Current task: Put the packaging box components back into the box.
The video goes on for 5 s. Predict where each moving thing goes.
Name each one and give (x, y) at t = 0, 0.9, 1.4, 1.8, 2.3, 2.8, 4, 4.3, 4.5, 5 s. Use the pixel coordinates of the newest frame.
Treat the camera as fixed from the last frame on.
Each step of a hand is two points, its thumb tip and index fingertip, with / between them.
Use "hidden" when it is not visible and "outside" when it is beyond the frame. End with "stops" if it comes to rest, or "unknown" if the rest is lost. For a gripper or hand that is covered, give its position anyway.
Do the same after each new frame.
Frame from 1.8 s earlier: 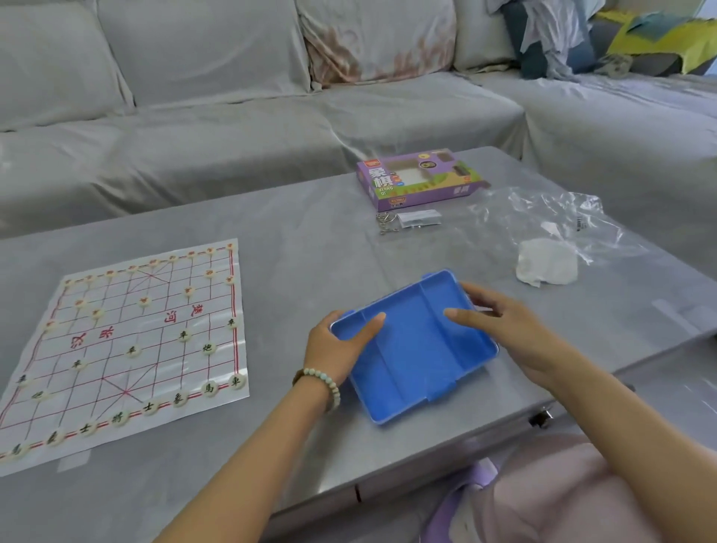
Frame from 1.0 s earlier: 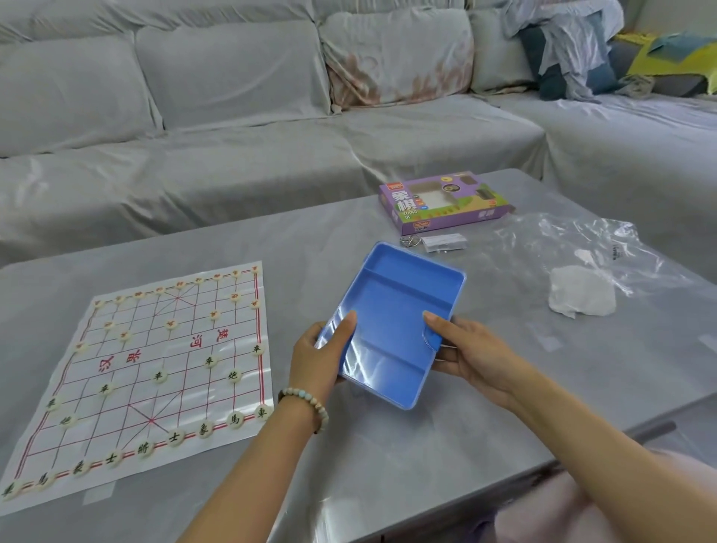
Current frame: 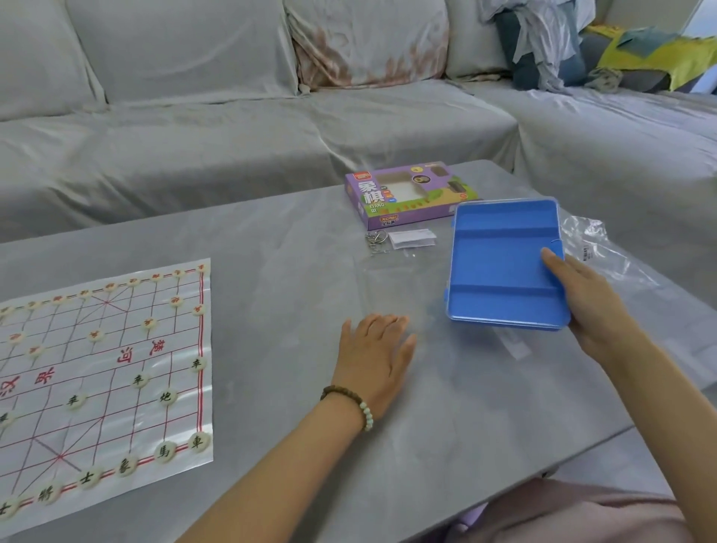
blue plastic case: (506, 264) (468, 314) (460, 324) (460, 324) (460, 324) (464, 321) (343, 342) (342, 344) (342, 339) (341, 335)
clear plastic tray: (409, 297) (353, 360) (353, 374) stops
folded white paper leaflet: (412, 238) (412, 238) (412, 238) (410, 237) (359, 327) (348, 344) hidden hidden hidden hidden
left hand: (409, 341)/(408, 315) (336, 304)/(283, 287) (341, 290)/(315, 267) (331, 292)/(314, 266) (325, 288)/(307, 270) (445, 325)/(413, 305) (306, 337)/(282, 311) (312, 340)/(287, 309) (320, 327)/(293, 296) (336, 288)/(320, 267)
right hand: (540, 251)/(528, 254) (489, 276)/(487, 274) (426, 241)/(442, 233) (422, 233)/(437, 245) (358, 295)/(366, 295) (485, 316)/(494, 321) (364, 332)/(384, 300) (359, 337)/(369, 299) (358, 322)/(366, 289) (363, 233)/(383, 231)

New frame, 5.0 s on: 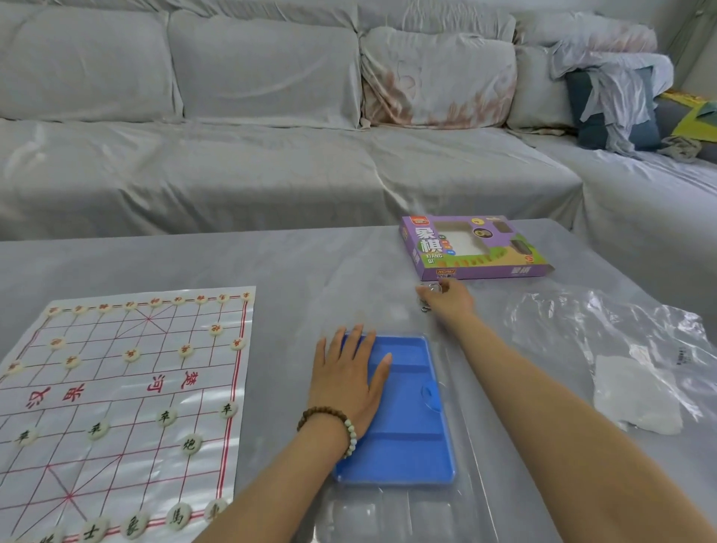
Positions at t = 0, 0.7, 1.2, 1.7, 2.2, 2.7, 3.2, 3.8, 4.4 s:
blue plastic case: (394, 410) (394, 410) (394, 410) (394, 410) (394, 410) (394, 410) (394, 410) (398, 401) (543, 309)
clear plastic tray: (401, 459) (401, 459) (401, 459) (401, 459) (401, 459) (401, 459) (401, 459) (403, 446) (539, 336)
bunch of metal puzzle rings: (432, 290) (438, 428) (433, 519) (431, 522) (435, 513) (435, 513) (435, 513) (435, 513) (582, 389)
small metal puzzle piece: (426, 309) (426, 309) (426, 309) (426, 309) (426, 309) (438, 319) (340, 482) (362, 490) (498, 378)
left hand: (392, 352)/(372, 319) (374, 374)/(367, 344) (369, 392)/(363, 362) (369, 391)/(364, 364) (381, 368)/(374, 336) (381, 366)/(375, 336) (326, 366)/(322, 341) (355, 394)/(329, 366) (440, 274)/(436, 266)
right hand: (417, 284)/(436, 283) (425, 405)/(425, 402) (451, 436)/(450, 436) (429, 513)/(426, 511) (433, 309)/(447, 300) (435, 315)/(439, 312) (335, 497)/(342, 493) (426, 404)/(436, 391) (575, 319)/(605, 294)

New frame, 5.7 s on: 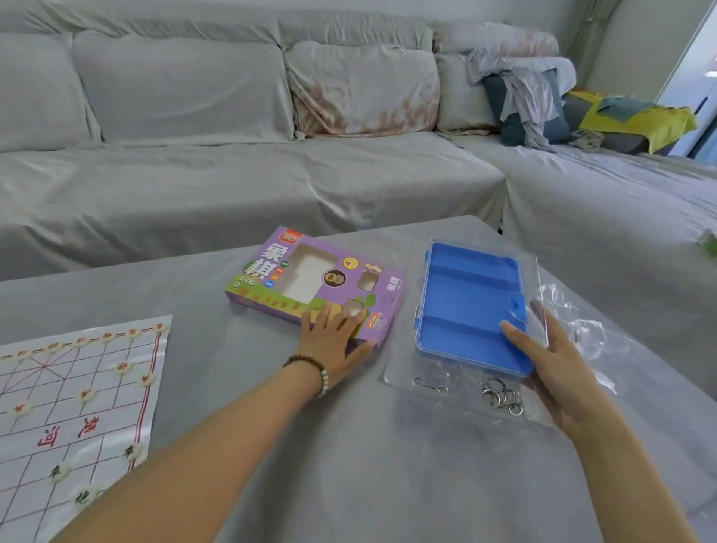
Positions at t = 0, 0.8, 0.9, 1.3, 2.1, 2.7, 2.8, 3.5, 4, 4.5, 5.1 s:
blue plastic case: (474, 307) (484, 421) (467, 465) (435, 488) (391, 468) (404, 438) (406, 434) (382, 422) (361, 391) (331, 324) (351, 318)
clear plastic tray: (470, 338) (500, 470) (495, 515) (465, 533) (416, 502) (422, 471) (421, 466) (398, 465) (371, 428) (380, 382) hidden
bunch of metal puzzle rings: (502, 396) outside outside outside (501, 524) (497, 507) (495, 504) (460, 500) (419, 443) (426, 397) (434, 345)
small metal puzzle piece: (430, 385) outside outside outside outside outside outside (405, 542) (361, 456) hidden hidden
purple cardboard packaging box: (317, 284) (297, 336) (299, 336) (302, 338) (296, 335) (293, 333) (291, 334) (312, 339) (317, 330) (343, 344) (376, 339)
left hand: (376, 344)/(363, 312) (306, 360)/(311, 333) (300, 357)/(307, 324) (306, 364)/(318, 350) (281, 422)/(307, 355) (278, 419)/(305, 354) (283, 419)/(306, 353) (314, 350)/(298, 376) (308, 325)/(315, 330) (344, 336)/(308, 375) (379, 312)/(401, 332)
right hand: (506, 322)/(528, 294) (529, 446)/(513, 369) (511, 463)/(492, 391) (476, 473)/(450, 408) (427, 447)/(402, 397) (438, 427)/(422, 380) (438, 426)/(423, 377) (412, 413)/(404, 369) (445, 468)/(421, 367) (409, 358)/(425, 347) (396, 387)/(401, 355)

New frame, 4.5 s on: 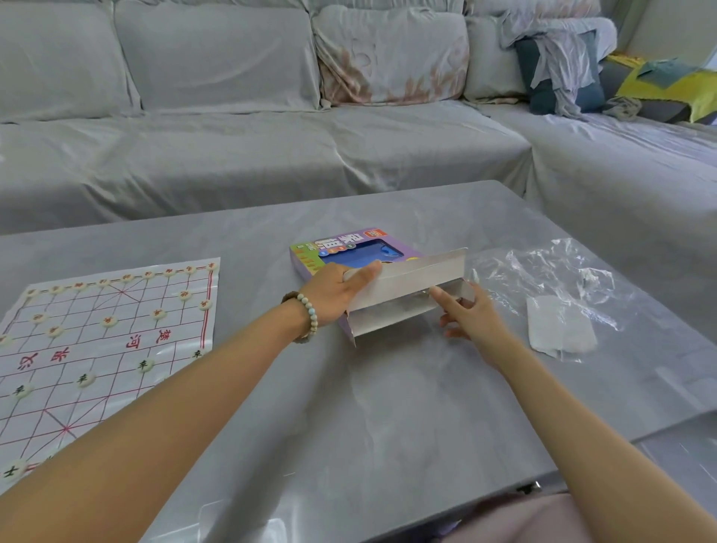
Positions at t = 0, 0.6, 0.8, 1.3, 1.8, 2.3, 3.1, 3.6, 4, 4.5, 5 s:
blue plastic case: (364, 255) (383, 251) (390, 249) (367, 270) (350, 352) (370, 310) (351, 315) stops
bunch of metal puzzle rings: (445, 304) (450, 264) (455, 262) (424, 224) (360, 253) (339, 205) (327, 224) (327, 228) (328, 227) (326, 230) (329, 233)
small metal puzzle piece: hidden hidden hidden hidden (415, 267) (407, 206) (402, 229) stops
purple cardboard packaging box: (373, 274) (404, 272) (406, 272) (396, 278) (359, 343) (374, 280) (357, 277) (355, 280) stops
left hand: (375, 263)/(345, 293) (405, 246)/(424, 268) (388, 250)/(410, 274) (360, 247)/(341, 227) (348, 251)/(345, 252) (329, 209)/(302, 174) (295, 155)/(302, 173) (291, 165)/(296, 165) (293, 169)/(304, 174) (291, 168)/(304, 167) (296, 173)/(309, 176)
right hand: (430, 289)/(444, 285) (419, 304)/(423, 288) (424, 307)/(439, 292) (479, 266)/(480, 269) (446, 253)/(437, 264) (451, 159)/(436, 164) (433, 161)/(430, 167) (430, 168)/(433, 160) (436, 173)/(423, 177) stops

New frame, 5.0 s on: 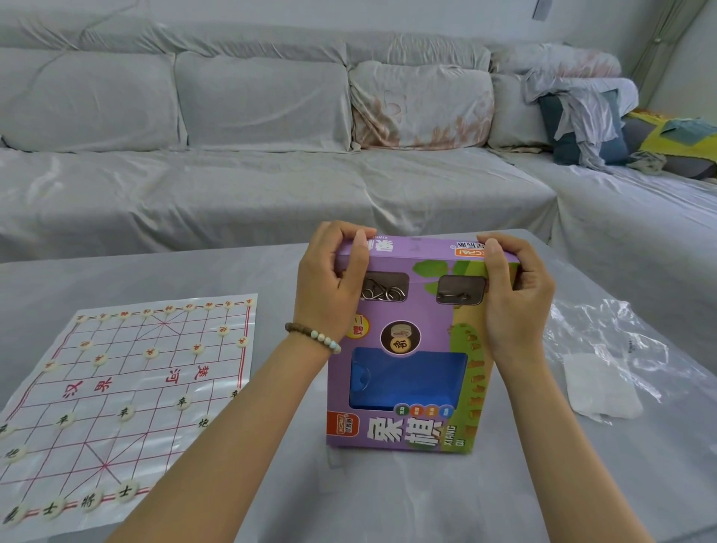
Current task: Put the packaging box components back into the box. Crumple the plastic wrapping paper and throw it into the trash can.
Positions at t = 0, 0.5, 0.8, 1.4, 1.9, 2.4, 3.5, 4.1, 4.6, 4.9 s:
blue plastic case: (408, 378) (406, 376) (387, 313) (359, 327) (406, 268) (448, 251) stops
bunch of metal puzzle rings: (384, 290) (382, 284) (441, 249) (410, 300) (447, 250) (482, 236) hidden hidden hidden hidden
purple cardboard packaging box: (412, 345) (413, 349) (414, 309) (368, 334) (414, 279) (450, 260) (456, 257) stops
clear plastic wrapping: (611, 345) (611, 345) (611, 345) (611, 345) (611, 345) (611, 345) (443, 399) (404, 356) (358, 340) (300, 350)
white tissue: (602, 387) (602, 387) (602, 387) (602, 387) (602, 387) (602, 387) (465, 436) (423, 364) hidden hidden
left hand: (361, 234)/(370, 235) (363, 236)/(367, 229) (344, 280)/(315, 250) (362, 374)/(317, 315) (400, 283)/(372, 259) (441, 259)/(421, 241) (414, 359)/(404, 351) (372, 306)/(375, 339) (372, 300)/(353, 308) (256, 321)/(305, 329)
right hand: (493, 241)/(481, 237) (473, 249)/(474, 247) (505, 279)/(508, 302) (406, 340)/(416, 319) (426, 284)/(433, 268) (478, 253)/(482, 245) (449, 371)/(418, 362) (445, 339)/(413, 329) (412, 324)/(393, 299) (324, 326)/(287, 325)

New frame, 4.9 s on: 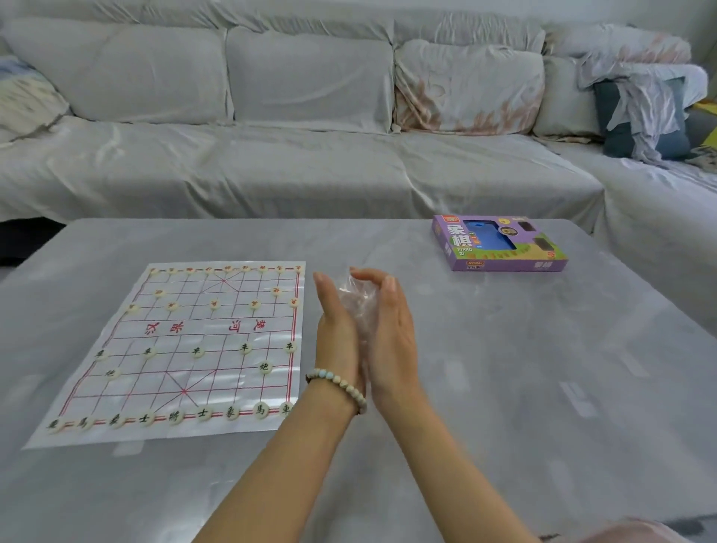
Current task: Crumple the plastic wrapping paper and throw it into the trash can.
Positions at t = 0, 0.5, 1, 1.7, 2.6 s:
clear plastic wrapping: (360, 305) outside outside outside outside
left hand: (323, 275)/(363, 287) outside/(23, 256) outside outside outside
right hand: (386, 282)/(352, 280) (36, 251)/outside outside outside outside

